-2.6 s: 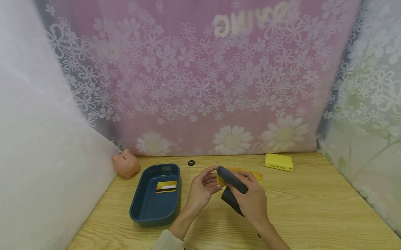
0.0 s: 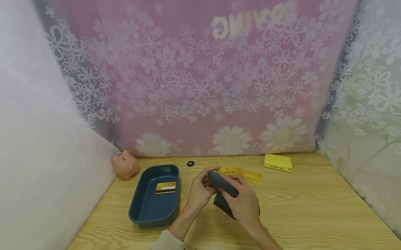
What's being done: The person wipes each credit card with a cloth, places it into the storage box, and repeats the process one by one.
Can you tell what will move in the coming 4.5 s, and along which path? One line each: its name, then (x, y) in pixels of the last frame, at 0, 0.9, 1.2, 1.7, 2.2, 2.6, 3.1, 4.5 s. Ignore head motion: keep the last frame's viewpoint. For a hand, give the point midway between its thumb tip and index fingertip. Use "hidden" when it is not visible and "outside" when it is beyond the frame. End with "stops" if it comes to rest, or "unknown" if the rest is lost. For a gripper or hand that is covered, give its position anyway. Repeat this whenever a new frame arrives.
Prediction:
dark gray cloth: (224, 193) (255, 188) (254, 187) (228, 192) (217, 196) (225, 194) (240, 189) (253, 184)
left hand: (224, 176) (223, 178) (222, 176) (223, 176) (222, 174) (223, 177) (222, 178) (216, 173)
right hand: (224, 183) (254, 177) (254, 175) (227, 182) (216, 186) (225, 184) (240, 178) (253, 172)

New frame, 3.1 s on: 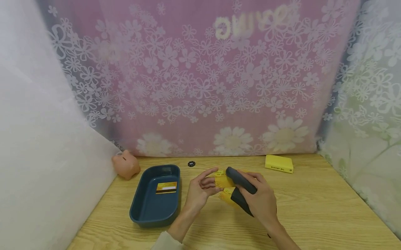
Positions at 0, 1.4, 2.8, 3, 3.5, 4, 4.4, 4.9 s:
dark gray cloth: (241, 190) (254, 185) (249, 186) (248, 186) (246, 187) (232, 193) (224, 197) (228, 196)
right hand: (242, 178) (255, 173) (248, 174) (247, 174) (245, 175) (231, 182) (223, 187) (228, 184)

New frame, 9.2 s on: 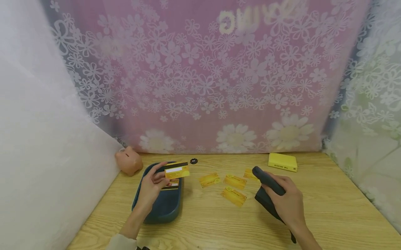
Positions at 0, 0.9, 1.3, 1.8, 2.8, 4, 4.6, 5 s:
yellow credit card: (177, 170) (168, 182) (169, 182) stops
left hand: (173, 170) (165, 179) (166, 179) (167, 177) (170, 175) (227, 184) (232, 190) (233, 194)

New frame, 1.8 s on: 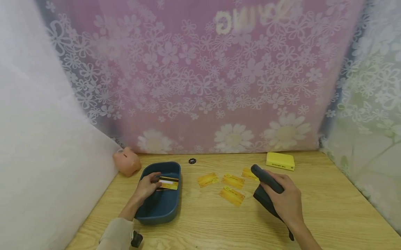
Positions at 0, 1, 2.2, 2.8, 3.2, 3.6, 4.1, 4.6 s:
left hand: (166, 177) (168, 175) (225, 184) (230, 189) (231, 193) (230, 195) (231, 196) (231, 190)

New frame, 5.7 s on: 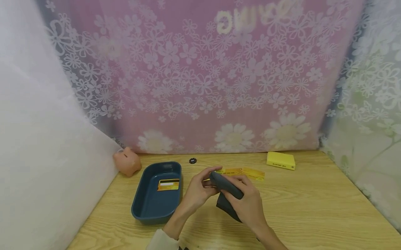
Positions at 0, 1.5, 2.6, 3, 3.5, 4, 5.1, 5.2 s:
dark gray cloth: (227, 194) (249, 188) (232, 194) (246, 190) (263, 185) (233, 194) stops
right hand: (226, 183) (248, 176) (231, 182) (246, 178) (262, 173) (232, 182) (227, 181) (230, 180)

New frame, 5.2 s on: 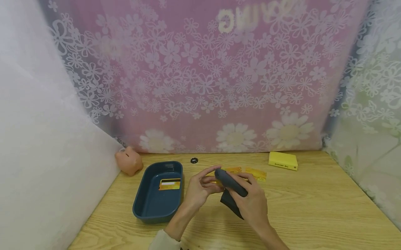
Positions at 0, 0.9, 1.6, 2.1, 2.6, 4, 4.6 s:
dark gray cloth: (232, 192) (257, 183) (248, 176) (252, 175) (253, 174) (226, 189) (246, 178)
left hand: (225, 176) (218, 172) (221, 168) (222, 172) (223, 168) (227, 172) (222, 169)
right hand: (231, 180) (258, 172) (248, 164) (252, 163) (254, 162) (226, 178) (247, 167)

